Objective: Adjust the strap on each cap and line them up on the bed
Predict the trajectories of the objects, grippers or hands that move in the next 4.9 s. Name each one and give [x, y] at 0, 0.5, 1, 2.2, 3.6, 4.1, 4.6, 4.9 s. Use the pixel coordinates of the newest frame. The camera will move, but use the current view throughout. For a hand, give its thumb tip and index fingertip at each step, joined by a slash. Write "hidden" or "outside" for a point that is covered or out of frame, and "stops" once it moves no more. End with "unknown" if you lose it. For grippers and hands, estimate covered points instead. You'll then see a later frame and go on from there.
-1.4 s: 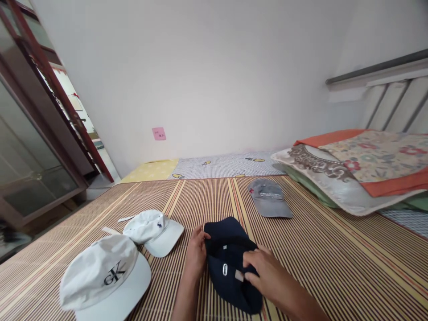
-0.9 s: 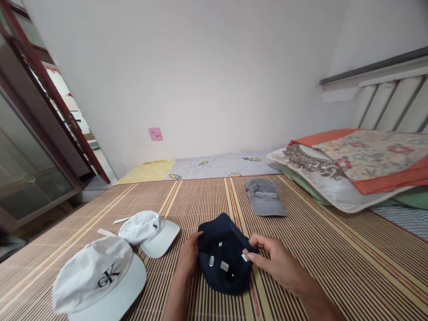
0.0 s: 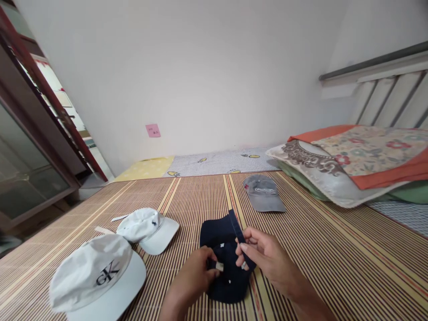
left hand: [214, 272]/[216, 265] [212, 256]/[209, 256] [209, 256]/[208, 260] [209, 259]/[210, 261] [212, 256]/[213, 261] [215, 261]/[213, 261] stops
right hand: [237, 244]/[237, 247] [231, 245]/[227, 249] [229, 245]/[225, 254] [221, 257]/[219, 270] [225, 261]/[224, 272] [224, 259]/[222, 268] stops

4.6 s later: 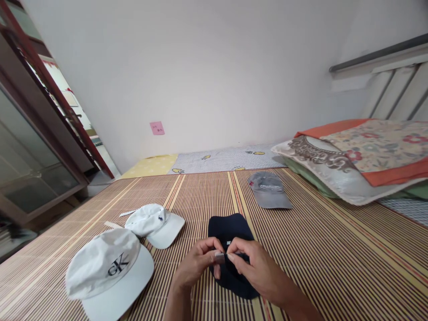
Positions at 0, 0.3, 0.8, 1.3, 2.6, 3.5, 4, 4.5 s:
left hand: [223, 251]/[222, 256] [224, 253]/[223, 256] [223, 253]/[223, 257] [226, 252]/[224, 257] [224, 257]/[226, 255] [215, 251]/[214, 253] stops
right hand: [231, 254]/[231, 264] [230, 254]/[229, 262] [238, 264]/[235, 259] [235, 257]/[238, 270] [236, 257]/[235, 263] [254, 260]/[256, 268] [253, 255]/[253, 263] [253, 254]/[249, 260]

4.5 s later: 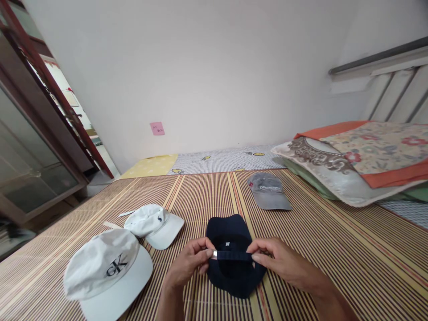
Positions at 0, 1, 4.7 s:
navy blue baseball cap: [233, 255] [229, 255] [255, 262]
left hand: [213, 249]/[213, 254] [207, 255]/[203, 256] [204, 226]/[220, 227]
right hand: [252, 255]/[248, 261] [254, 265]/[259, 272] [286, 219]/[262, 226]

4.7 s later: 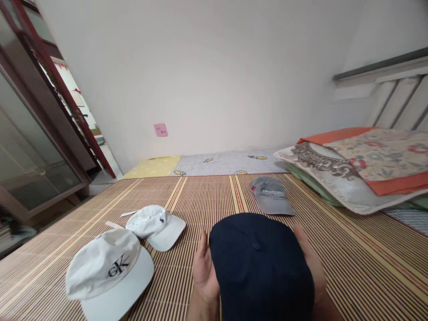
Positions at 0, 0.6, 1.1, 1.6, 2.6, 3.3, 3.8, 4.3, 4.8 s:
navy blue baseball cap: [259, 267] [259, 267] [258, 274] [252, 270] [247, 267] [248, 265] [252, 263] [275, 254] [294, 250]
left hand: [208, 229]/[225, 231] [212, 229]/[230, 230] [210, 242]/[220, 240] [211, 237]/[221, 235] unknown
right hand: [290, 224]/[267, 231] [288, 224]/[263, 230] [291, 239]/[268, 254] [287, 236]/[275, 242] [264, 226]/[254, 224] [260, 232]/[257, 231] [265, 229]/[261, 228] [298, 220]/[290, 216] [320, 225]/[316, 215]

